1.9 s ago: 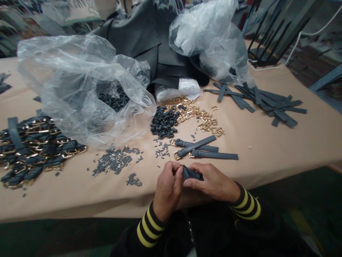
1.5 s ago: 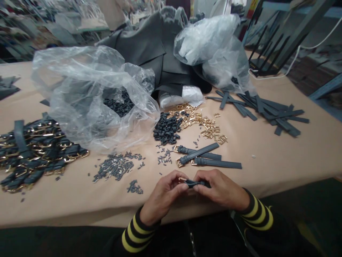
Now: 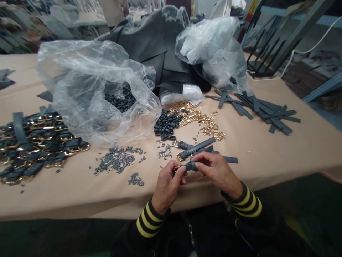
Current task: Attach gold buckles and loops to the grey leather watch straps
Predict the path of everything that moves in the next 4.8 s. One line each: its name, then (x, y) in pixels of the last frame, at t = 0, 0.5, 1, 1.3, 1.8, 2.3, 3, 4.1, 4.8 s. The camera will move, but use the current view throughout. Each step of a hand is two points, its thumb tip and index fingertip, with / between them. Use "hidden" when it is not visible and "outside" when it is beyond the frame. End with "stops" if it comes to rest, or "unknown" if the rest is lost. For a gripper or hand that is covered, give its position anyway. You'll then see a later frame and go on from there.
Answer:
grey leather strap with gold buckle: (191, 166) (194, 166) (194, 162) (196, 159) (197, 164) (198, 178) (196, 178) (196, 156) (201, 152)
left hand: (186, 167)/(185, 171) (189, 170)/(186, 174) (185, 165)/(189, 168) (189, 170)/(195, 171) (188, 172)/(189, 172) (192, 177)/(191, 181) (193, 177)/(192, 182) (187, 149)/(189, 142) (187, 160)/(192, 153)
right hand: (193, 164)/(189, 163) (196, 170)/(190, 164) (193, 169)/(194, 167) (189, 176)/(191, 175) (202, 167)/(194, 161) (204, 182)/(208, 190) (199, 180)/(204, 187) (204, 160)/(200, 157) (228, 110)/(232, 108)

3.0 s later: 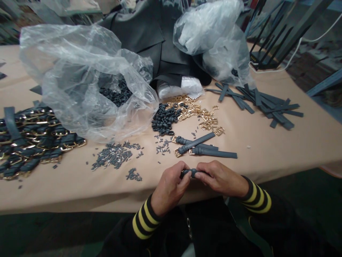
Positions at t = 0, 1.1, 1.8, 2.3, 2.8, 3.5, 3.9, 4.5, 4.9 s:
grey leather strap with gold buckle: (193, 173) (194, 151) (200, 147) stops
grey leather strap: (235, 99) (235, 99) (235, 99) (231, 101) (208, 134) (191, 167) (204, 184) (208, 188) (206, 185)
left hand: (190, 173)/(189, 177) (185, 144)/(187, 137) (185, 155)/(190, 148) (190, 162)/(194, 162) (189, 158)/(188, 146) (163, 154)/(166, 153) (173, 161)/(171, 161) (182, 163)/(184, 167) (185, 159)/(183, 161)
right hand: (196, 175)/(202, 182) (203, 155)/(199, 152) (228, 104)/(232, 102) (235, 110)/(238, 114) (232, 143)/(233, 149) (217, 168)/(211, 169) (215, 187)/(208, 183) (196, 179)/(198, 191) (191, 175)/(187, 176)

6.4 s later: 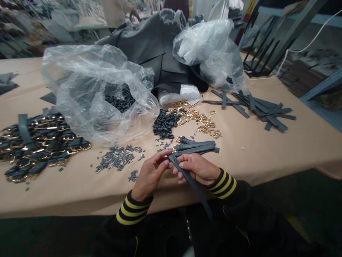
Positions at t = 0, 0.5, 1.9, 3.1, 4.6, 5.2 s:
grey leather strap: (191, 183) (194, 184) (197, 166) (190, 171) (216, 148) (204, 150)
small grey leather loop: hidden hidden (171, 134) (176, 159) hidden hidden
left hand: (171, 160)/(172, 152) (177, 155)/(176, 156) (172, 138)/(173, 140) (172, 157)/(175, 158) (188, 117)/(189, 120) (188, 138)/(186, 145)
right hand: (176, 166)/(174, 166) (180, 160)/(174, 166) (186, 154)/(188, 159) (183, 164)/(184, 170) (209, 139)/(208, 141) (199, 147)/(196, 147)

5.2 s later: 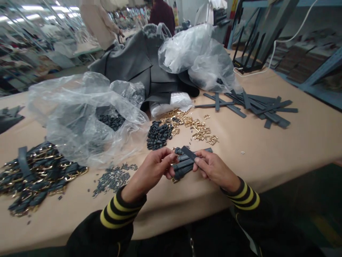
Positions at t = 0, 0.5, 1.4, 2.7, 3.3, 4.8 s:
grey leather strap: (199, 163) (192, 185) (183, 186) (179, 183) (176, 184) (162, 173)
gold buckle: (175, 156) (167, 173) (180, 187) (179, 187) (178, 182) (151, 175)
left hand: (178, 155)/(178, 161) (169, 170)/(172, 163) (183, 181)/(180, 182) (177, 184)/(174, 185) (176, 185)/(176, 183) (160, 172)/(163, 178)
right hand: (193, 160)/(190, 160) (184, 181)/(180, 182) (179, 186)/(183, 191) (182, 186)/(182, 188) (177, 188)/(184, 183) (165, 173)/(167, 175)

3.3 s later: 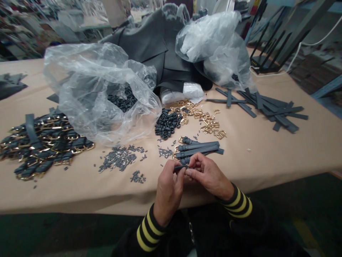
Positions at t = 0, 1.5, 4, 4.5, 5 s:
grey leather strap: (184, 168) (175, 161) hidden (195, 157) (199, 174)
gold buckle: (186, 167) (160, 157) hidden (170, 166) (179, 174)
small grey leather loop: hidden hidden hidden (187, 160) (194, 175)
left hand: (184, 169)/(184, 167) (169, 156)/(170, 162) unknown
right hand: (186, 172)/(192, 168) (173, 157)/(175, 160) unknown

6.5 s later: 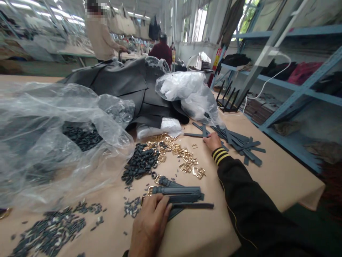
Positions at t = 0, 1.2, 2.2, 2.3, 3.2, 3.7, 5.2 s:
grey leather strap: (205, 132) outside outside outside (177, 247) (179, 253) outside
small grey leather loop: hidden hidden hidden hidden hidden (131, 183) (155, 236)
left hand: (168, 206)/(170, 199) (138, 239)/(150, 236) (144, 246)/(143, 236) (143, 245)/(141, 237) (130, 201)/(135, 195) (134, 189)/(132, 191) (157, 239)/(156, 236)
right hand: (204, 135)/(206, 134) outside outside outside (159, 236)/(161, 240) (159, 232)/(162, 243) (162, 247)/(159, 251)

